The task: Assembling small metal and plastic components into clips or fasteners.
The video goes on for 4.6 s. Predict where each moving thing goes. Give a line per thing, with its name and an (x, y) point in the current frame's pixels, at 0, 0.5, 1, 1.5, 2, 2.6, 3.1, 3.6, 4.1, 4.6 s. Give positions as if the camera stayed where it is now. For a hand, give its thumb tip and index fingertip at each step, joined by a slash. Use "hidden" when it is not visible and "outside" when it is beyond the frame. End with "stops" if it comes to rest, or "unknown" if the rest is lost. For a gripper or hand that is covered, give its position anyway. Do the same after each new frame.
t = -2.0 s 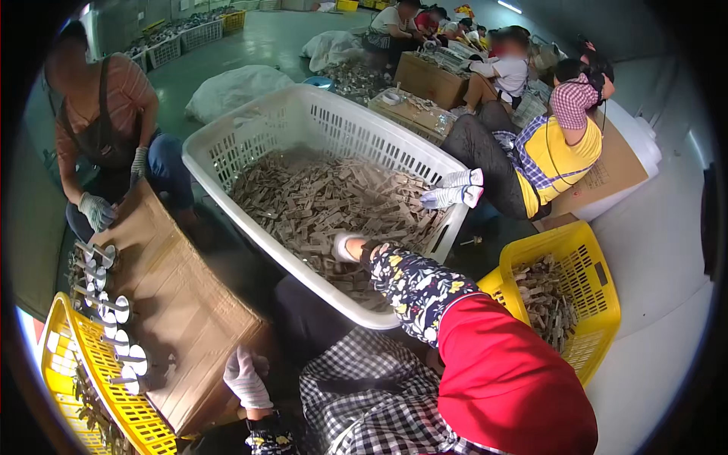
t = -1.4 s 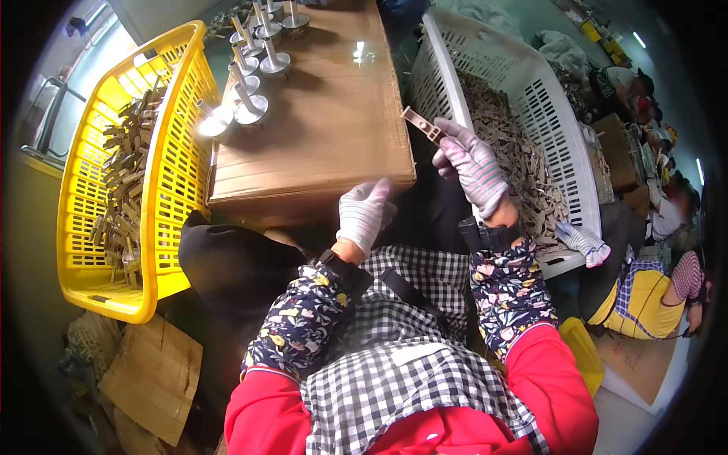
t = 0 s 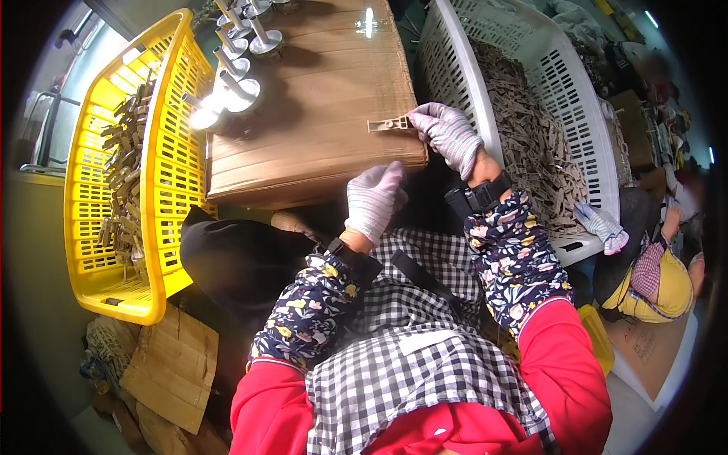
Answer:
beige plastic clip: hidden hidden hidden hidden hidden hidden hidden (516, 112) (526, 63) (392, 101)
left hand: (397, 165)/(403, 178) (398, 165)/(401, 175) (399, 167)/(401, 174) (397, 167)/(399, 175) (388, 165)/(390, 180) (379, 166)/(384, 181) (353, 165)/(357, 179) (386, 169)/(390, 182) (391, 166)/(392, 179) (393, 169)/(396, 184)
right hand: (411, 114)/(411, 116) (409, 119)/(417, 120) (408, 119)/(419, 110) (445, 108)/(462, 95) (443, 119)/(441, 110) (471, 96)/(471, 86) (464, 143)/(466, 139) (516, 129)/(518, 123) (501, 57)/(492, 49) (408, 97)/(409, 96)

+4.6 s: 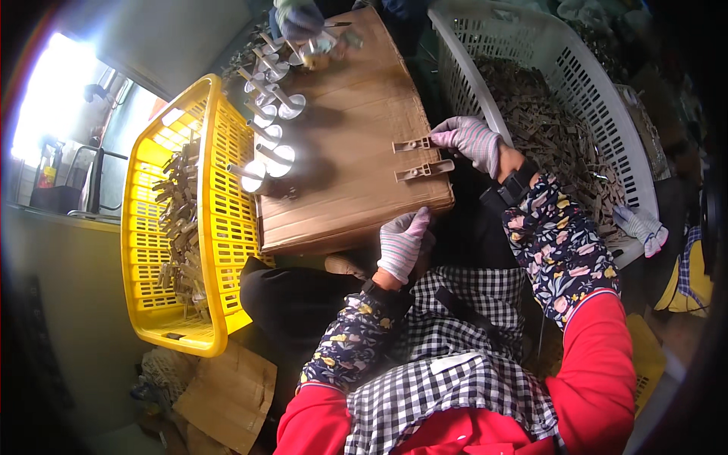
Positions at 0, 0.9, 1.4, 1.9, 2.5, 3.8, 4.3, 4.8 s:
beige plastic clip: hidden hidden hidden hidden hidden hidden (426, 119) (412, 132)
right hand: (431, 136)/(432, 135) (424, 144)/(430, 141) (432, 135)/(446, 131) (436, 158)/(456, 168) (438, 161)/(457, 165) (534, 177)/(542, 183) (442, 117)/(441, 115) (423, 127)/(424, 125)

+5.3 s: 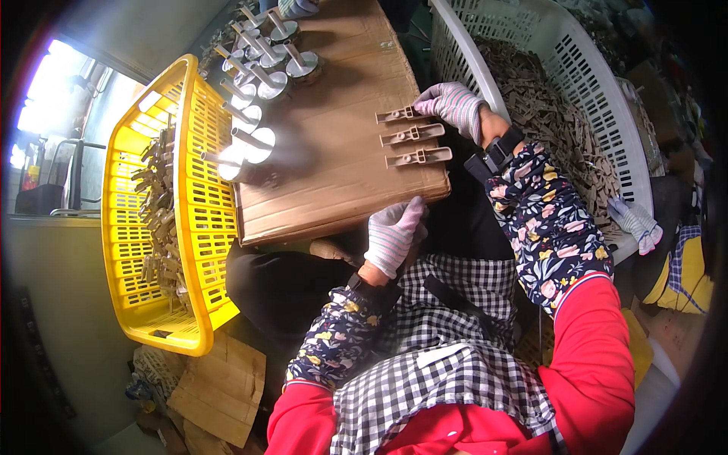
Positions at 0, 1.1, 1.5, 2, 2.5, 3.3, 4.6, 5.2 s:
beige plastic clip: (403, 114) (402, 112) (400, 98) (400, 110) (401, 115) stops
right hand: (414, 108)/(415, 106) (412, 109)/(420, 99) (414, 95)/(418, 91) (408, 102)/(413, 102) (410, 105)/(417, 106) (410, 107)/(421, 103) (505, 150)/(515, 142) (555, 137)/(557, 127)

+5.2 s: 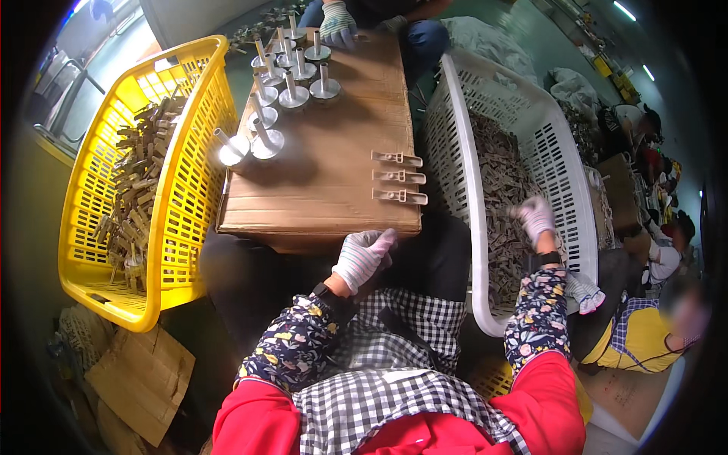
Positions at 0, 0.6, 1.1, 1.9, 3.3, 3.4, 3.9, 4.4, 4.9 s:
beige plastic clip: (515, 212) (398, 138) stops
right hand: (519, 209)/(522, 201) (412, 136)/(412, 136) (411, 139)/(411, 139) (472, 143)/(474, 147) (412, 121)/(410, 119) (411, 121)/(409, 120) (411, 124)/(410, 123) (407, 123)/(409, 123) (470, 139)/(471, 139)

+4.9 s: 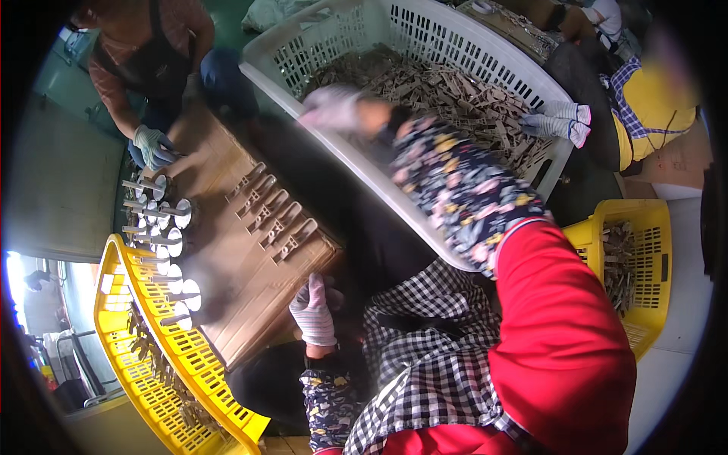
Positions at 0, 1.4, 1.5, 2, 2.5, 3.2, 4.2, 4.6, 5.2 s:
beige plastic clip: hidden (271, 141) (253, 148) (252, 159) (251, 160) (257, 160) hidden hidden (221, 183)
round metal weight with stem: (190, 296) (190, 296) (190, 296) (190, 296) (190, 296) (190, 296) (214, 282) (208, 302) (237, 304)
left hand: (314, 276)/(330, 283) (325, 271)/(343, 276) (327, 272)/(344, 276) (333, 275)/(349, 281) (331, 275)/(348, 282) (332, 271)/(349, 275) (327, 262)/(345, 267) (335, 256)/(337, 253) (325, 261)/(323, 254)
right hand: (304, 122)/(314, 114) (276, 131)/(270, 129) (253, 138)/(251, 138) (251, 150)/(253, 151) (252, 151)/(253, 151) (258, 151)/(268, 138) (224, 243)/(211, 239) (251, 275)/(209, 292) (253, 297)/(228, 284)

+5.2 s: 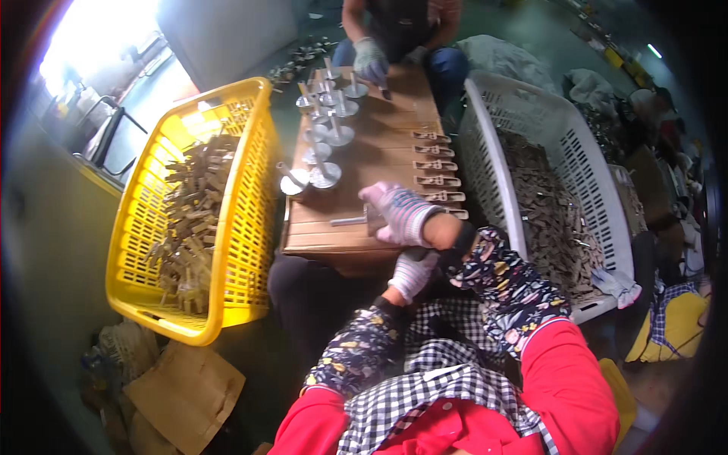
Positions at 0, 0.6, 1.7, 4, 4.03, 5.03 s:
round metal weight with stem: (374, 218) (460, 184) (426, 208) (329, 176) stops
left hand: (436, 252)/(436, 246) (446, 247)/(448, 263) (442, 200)/(445, 220) (427, 153)/(414, 167) (428, 152)/(415, 167) (422, 108)/(419, 127)
right hand: (378, 227)/(369, 200) (460, 207)/(466, 164) (437, 223)/(430, 192) (431, 180)/(435, 146) (431, 180)/(435, 140) (434, 143)/(428, 127)

